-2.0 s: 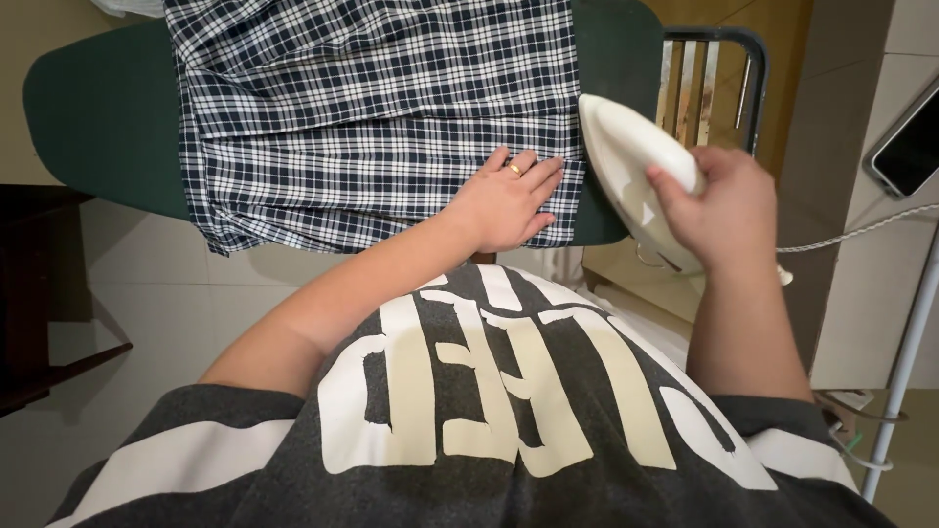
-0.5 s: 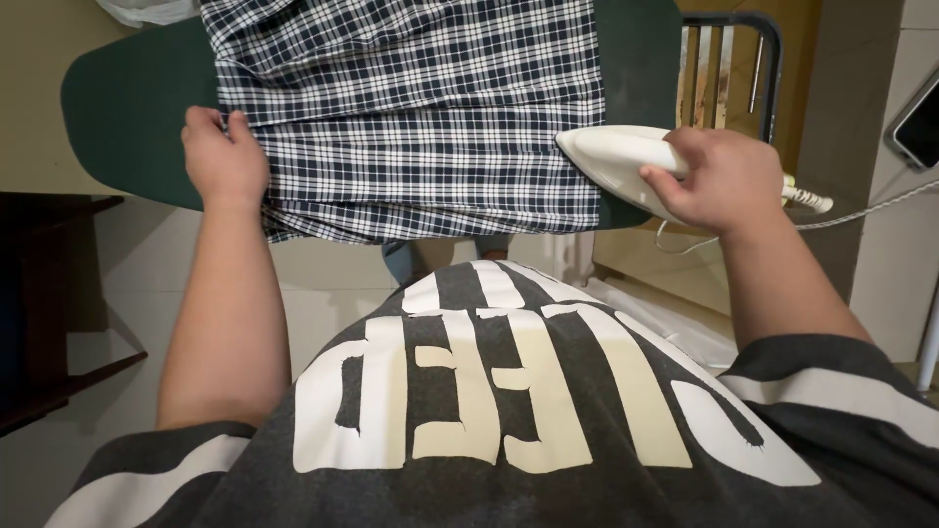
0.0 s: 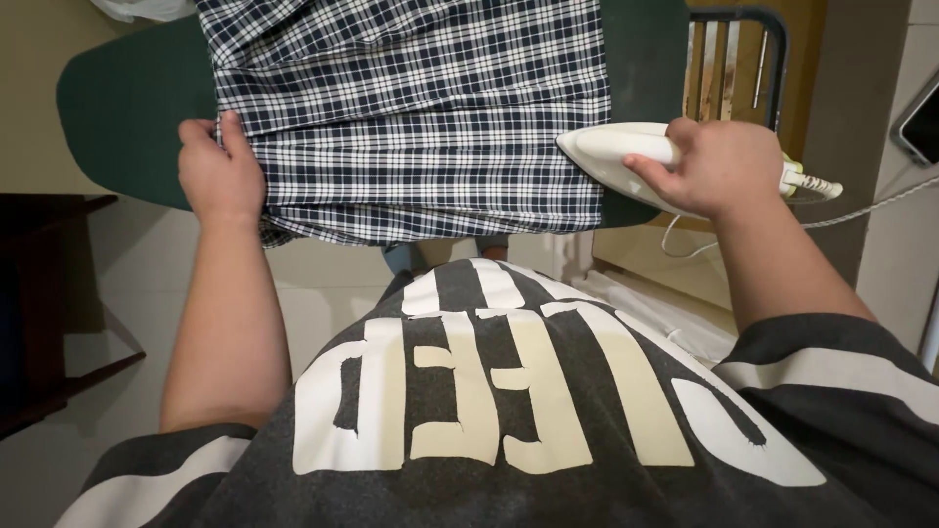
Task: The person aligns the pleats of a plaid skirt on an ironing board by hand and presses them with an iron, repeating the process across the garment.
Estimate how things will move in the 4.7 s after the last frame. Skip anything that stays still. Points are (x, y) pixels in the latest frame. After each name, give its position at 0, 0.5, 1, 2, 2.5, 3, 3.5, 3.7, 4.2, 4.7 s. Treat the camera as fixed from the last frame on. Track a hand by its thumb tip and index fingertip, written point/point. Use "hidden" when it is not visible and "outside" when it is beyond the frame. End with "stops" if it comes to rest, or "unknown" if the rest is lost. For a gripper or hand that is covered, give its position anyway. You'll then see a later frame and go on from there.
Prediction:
white clothes iron: (663, 164) (656, 160) (645, 164) (630, 170) (619, 178) (576, 182) (537, 183) (534, 177) (470, 174) (394, 166)
navy and white plaid skirt: (414, 114) (419, 113) (433, 121) (445, 122) (455, 129) (457, 136) (452, 130) (451, 128) (452, 127) (448, 110)
left hand: (229, 115)/(212, 130) (218, 119)/(211, 132) (238, 130)/(226, 137) (249, 127)/(237, 134) (257, 130)/(246, 136) (261, 128)/(248, 136) (258, 126)/(245, 133) (256, 123)/(244, 133) (263, 121)/(251, 129) (265, 121)/(253, 129)
right hand: (628, 161)/(679, 157) (620, 158)/(673, 154) (615, 177)/(658, 156) (593, 182)/(646, 168) (585, 190)/(634, 171) (542, 194)/(588, 175) (503, 190)/(551, 173) (501, 190)/(545, 164) (435, 182)/(484, 166) (344, 171)/(395, 155)

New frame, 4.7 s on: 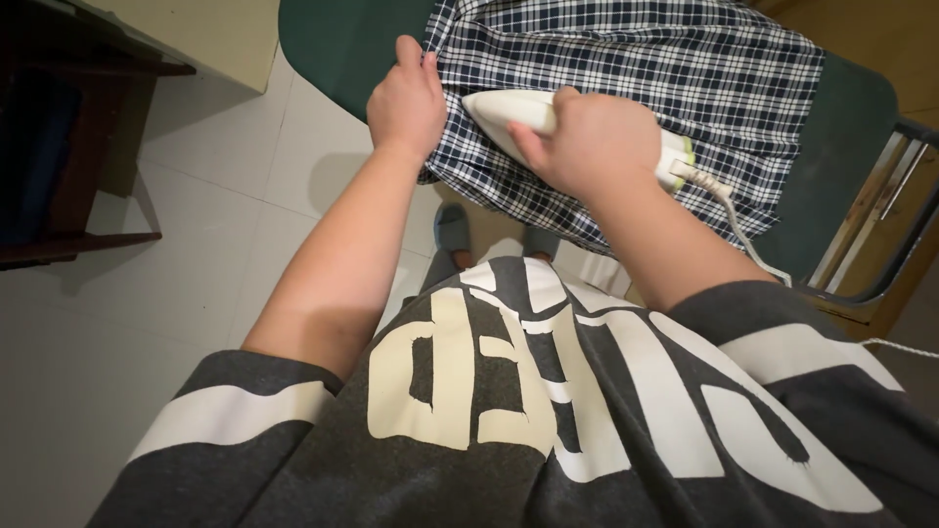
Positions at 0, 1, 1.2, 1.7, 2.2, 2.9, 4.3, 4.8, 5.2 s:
white clothes iron: (569, 136) (608, 145) (637, 148) (673, 162) (592, 139) (609, 137) (858, 172) (871, 176) (829, 164)
navy and white plaid skirt: (619, 94) (619, 98) (622, 99) (619, 105) (624, 97) (629, 96) (595, 103) stops
left hand: (432, 57)/(415, 62) (433, 57)/(418, 62) (435, 62)/(420, 66) (435, 62)/(422, 69) (435, 63)/(422, 71) (443, 63)/(429, 69) (432, 66)/(417, 86) stops
right hand: (519, 129)/(571, 126) (551, 138)/(600, 134) (570, 143)/(619, 142) (608, 157)/(655, 157) (520, 136)/(563, 130) (533, 134)/(575, 130) (787, 149)/(824, 151) (808, 147)/(846, 158) (751, 143)/(793, 155)

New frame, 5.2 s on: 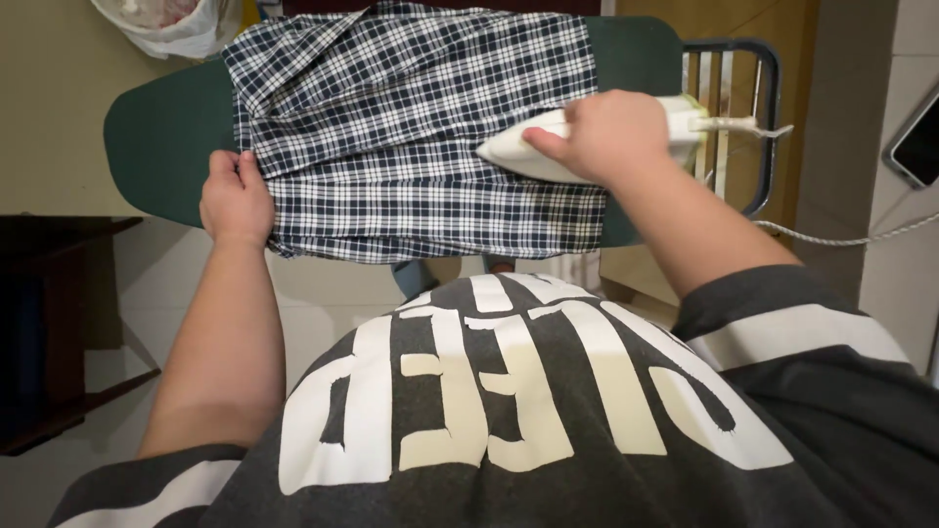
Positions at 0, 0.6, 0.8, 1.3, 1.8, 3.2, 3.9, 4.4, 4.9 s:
white clothes iron: (587, 144) (748, 178) (748, 174) (729, 160) (763, 142) stops
navy and white plaid skirt: (420, 138) (423, 144) (422, 144) (422, 149) (431, 142) (479, 138) (471, 137) (463, 135) (456, 131)
left hand: (246, 153)/(242, 170) (248, 157)/(241, 172) (248, 160)/(240, 175) (255, 172)/(246, 184) (264, 184)/(257, 193) (428, 184)/(442, 174) (291, 153)/(258, 144) (268, 151)/(258, 153) (450, 170)/(457, 145)
right hand: (530, 141)/(583, 138) (760, 133)/(776, 169) (745, 139)/(778, 149) (701, 114)/(735, 99) (596, 111)/(605, 112) (626, 138)/(647, 138) (627, 144)/(643, 128) (624, 140)/(639, 128) (619, 142)/(635, 128)

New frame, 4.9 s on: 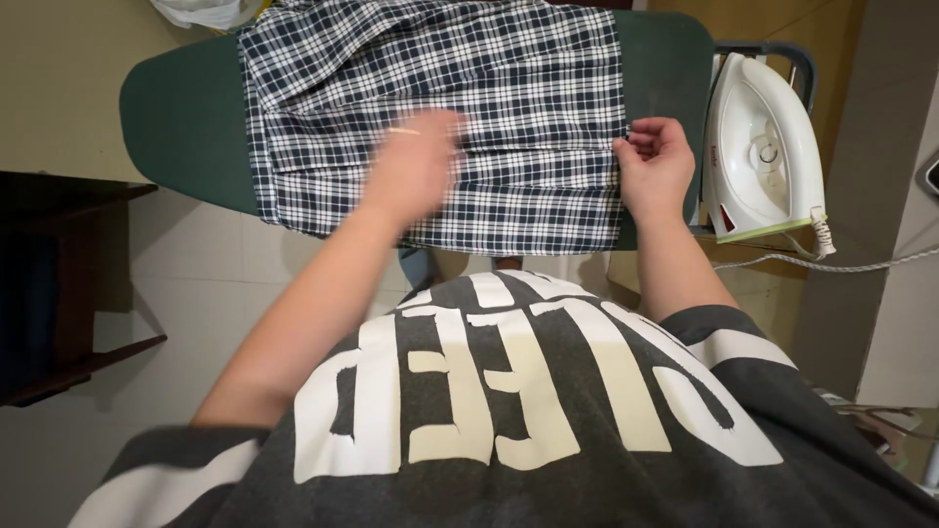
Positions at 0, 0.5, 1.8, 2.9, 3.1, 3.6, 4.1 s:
white clothes iron: (761, 150) (761, 150) (761, 150) (733, 141) (726, 119) (641, 111) (650, 111)
navy and white plaid skirt: (437, 120) (440, 121) (395, 119) stops
left hand: (439, 160)/(449, 134) (525, 175)/(530, 144) (512, 204)/(488, 141) (578, 205)/(579, 142) (581, 207)/(584, 142) (583, 210)/(582, 147) (320, 111)/(303, 95)
right hand: (617, 141)/(635, 128) (613, 141)/(616, 126) (549, 179)/(584, 112) (751, 142)/(796, 125) (744, 121)/(792, 96) (631, 108)/(667, 72) (629, 89)/(670, 85)

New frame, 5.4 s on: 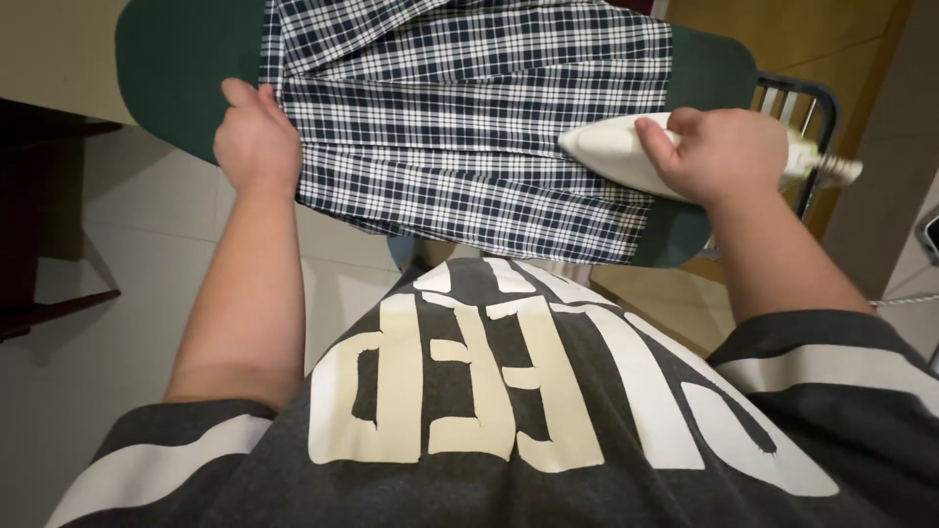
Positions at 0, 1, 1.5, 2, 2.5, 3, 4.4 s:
white clothes iron: (669, 155) (656, 156) (639, 155) (618, 151) (574, 151) (535, 153) (571, 153)
navy and white plaid skirt: (469, 123) (466, 125) (462, 124) (460, 124) (442, 128) (413, 125) (396, 124)
left hand: (267, 86)/(247, 97) (282, 79)/(272, 101) (285, 81)/(274, 104) (286, 80)/(275, 102) (291, 78)/(282, 99) (296, 77)/(286, 94) (302, 79)/(288, 93)
right hand: (644, 124)/(675, 139) (642, 124)/(671, 140) (621, 129)/(652, 140) (595, 117)/(628, 130) (549, 117)/(585, 125) (508, 118)/(547, 127) (549, 117)/(588, 126)

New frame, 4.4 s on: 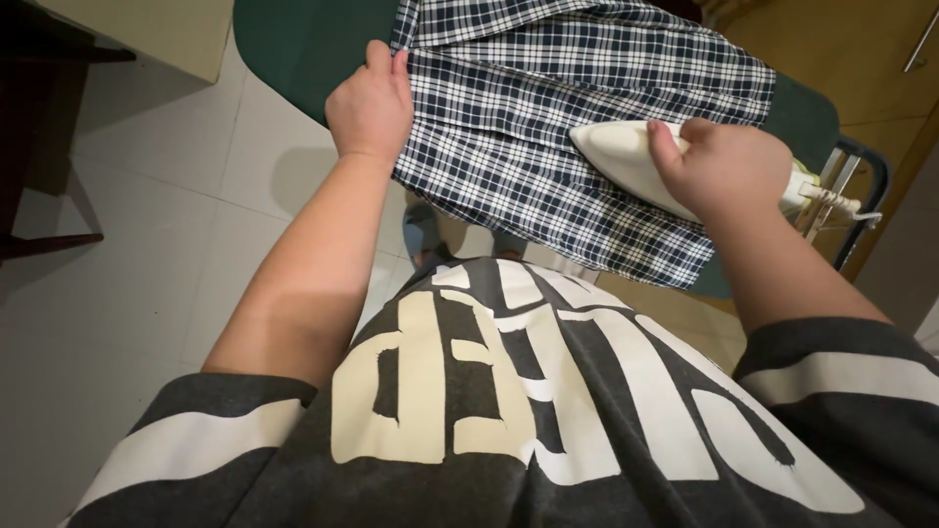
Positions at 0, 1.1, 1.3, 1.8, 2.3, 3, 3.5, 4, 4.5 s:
white clothes iron: (678, 169) (576, 135) (564, 132) (539, 122) (601, 136) (606, 137) (869, 281) (863, 205) (855, 215)
navy and white plaid skirt: (581, 117) (570, 98) (563, 92) (563, 96) (564, 97) (567, 100) (562, 103) (537, 110) (539, 116)
left hand: (403, 55)/(384, 67) (392, 46)/(375, 61) (388, 48)/(373, 61) (394, 48)/(379, 61) (391, 44)/(376, 61) (388, 47)/(372, 64) (399, 47)/(375, 63) (383, 83)/(361, 97) (388, 91)/(372, 102)
right hand: (655, 129)/(684, 143) (537, 104)/(574, 114) (528, 96)/(566, 115) (491, 83)/(534, 104) (567, 89)/(601, 108) (562, 90)/(590, 112) (908, 245)/(904, 280) (888, 183)/(896, 186) (901, 205)/(906, 202)

